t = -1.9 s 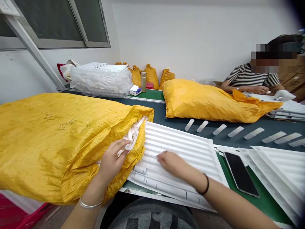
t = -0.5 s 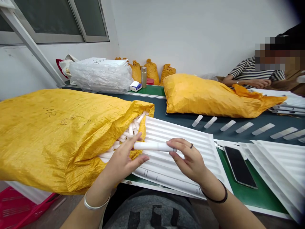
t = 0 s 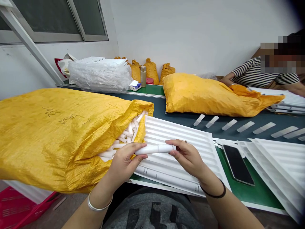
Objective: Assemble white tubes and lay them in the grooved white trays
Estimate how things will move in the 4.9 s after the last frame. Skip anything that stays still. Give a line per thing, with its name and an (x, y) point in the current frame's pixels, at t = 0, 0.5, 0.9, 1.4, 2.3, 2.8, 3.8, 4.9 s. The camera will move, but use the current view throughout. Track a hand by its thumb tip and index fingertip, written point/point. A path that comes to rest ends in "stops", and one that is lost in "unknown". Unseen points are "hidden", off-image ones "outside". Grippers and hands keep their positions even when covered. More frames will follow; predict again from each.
white tube casing: (167, 148) (166, 148) (181, 120) (207, 119) stops
white inner tube: hidden hidden hidden (130, 130) (152, 146) (153, 152) (153, 163) hidden
white tube casing: hidden hidden (203, 180) (203, 180) (174, 151) (172, 151) (166, 161) (198, 117)
left hand: (145, 156)/(147, 145) (148, 158)/(155, 149) (137, 142)/(137, 133) (128, 135)/(133, 129) (149, 145)/(147, 141) (152, 157)/(155, 147) (152, 169)/(157, 159) (123, 140)/(125, 136)
right hand: (170, 151)/(166, 142) (170, 151)/(164, 149) (176, 126)/(176, 123) (190, 128)/(193, 130) (174, 155)/(173, 146) (174, 154)/(171, 146) (165, 168)/(160, 160) (217, 174)/(213, 176)

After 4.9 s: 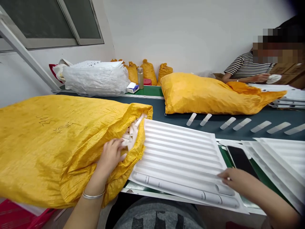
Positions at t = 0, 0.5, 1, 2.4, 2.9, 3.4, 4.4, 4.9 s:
white inner tube: (124, 143) (126, 150) (158, 167) hidden hidden hidden hidden hidden
white tube casing: (225, 190) (228, 180) (179, 178) hidden (203, 121) stops
white inner tube: hidden hidden hidden hidden (125, 142) (141, 155) (145, 159) hidden
white tube casing: (141, 178) (141, 178) (141, 178) (141, 178) (141, 178) (156, 151) (157, 160) (181, 118)
left hand: (122, 147)/(124, 142) (127, 158)/(128, 147) (157, 174)/(161, 159) (122, 150)/(128, 148) (123, 145)/(125, 139) (133, 160)/(138, 151) (145, 166)/(150, 153) (117, 156)/(120, 148)
right hand: (223, 178)/(220, 181) (225, 179)/(223, 174) (179, 174)/(172, 165) unknown

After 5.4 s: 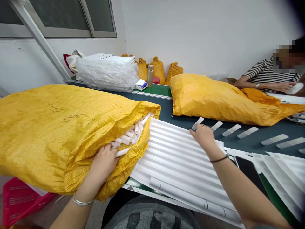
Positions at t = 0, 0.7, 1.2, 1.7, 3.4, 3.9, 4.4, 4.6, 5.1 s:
white tube casing: (198, 123) (259, 138) stops
white inner tube: hidden (129, 140) (154, 164) (154, 160) hidden hidden hidden hidden hidden
white tube casing: (156, 183) (163, 175) (174, 170) (180, 165) (227, 134) stops
white inner tube: hidden hidden hidden hidden hidden hidden (128, 145) (146, 159) (139, 141)
white tube casing: hidden hidden (173, 196) (173, 196) hidden hidden hidden (180, 153) (164, 151)
left hand: (118, 156)/(120, 151) (128, 144)/(129, 137) (150, 169)/(159, 159) (151, 165)/(151, 155) (114, 152)/(113, 134) (120, 154)/(125, 145) (131, 147)/(131, 139) (144, 163)/(144, 151) (132, 139)/(137, 134)
right hand: (189, 131)/(193, 130) (161, 179)/(157, 170) (174, 173)/(171, 166) (179, 165)/(176, 154) unknown

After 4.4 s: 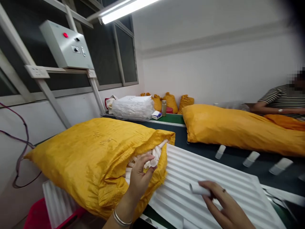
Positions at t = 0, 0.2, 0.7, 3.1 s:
white inner tube: (151, 163) (166, 173) (159, 161) hidden
white tube casing: hidden (195, 171) (181, 165) (216, 149)
left hand: (153, 165)/(153, 158) (165, 176)/(164, 165) (153, 159)/(157, 154) (135, 160)/(139, 159)

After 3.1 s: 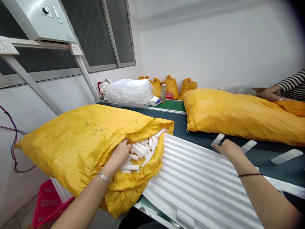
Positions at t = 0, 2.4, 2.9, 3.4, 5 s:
white tube casing: (218, 140) (283, 154) stops
white tube casing: (185, 219) (224, 140) (249, 149) stops
white tube casing: hidden hidden hidden (242, 225) (213, 146)
right hand: (210, 140)/(218, 148) (210, 140)/(214, 140) outside (233, 226)/(230, 212) (207, 149)/(207, 146)

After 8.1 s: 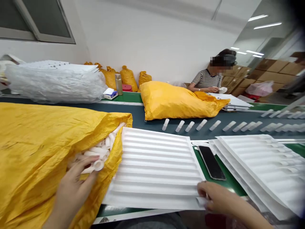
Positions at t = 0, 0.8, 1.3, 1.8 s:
white inner tube: (95, 166) (135, 175) (139, 178) (142, 186)
white tube casing: (204, 202) (159, 174) (156, 174) (153, 183)
left hand: (101, 168)/(100, 159) (138, 182)/(137, 169) (140, 184)/(144, 171) (144, 189)/(148, 172)
right hand: (207, 198)/(200, 194) (166, 176)/(159, 169) (162, 174)/(157, 165) (150, 194)/(145, 183)

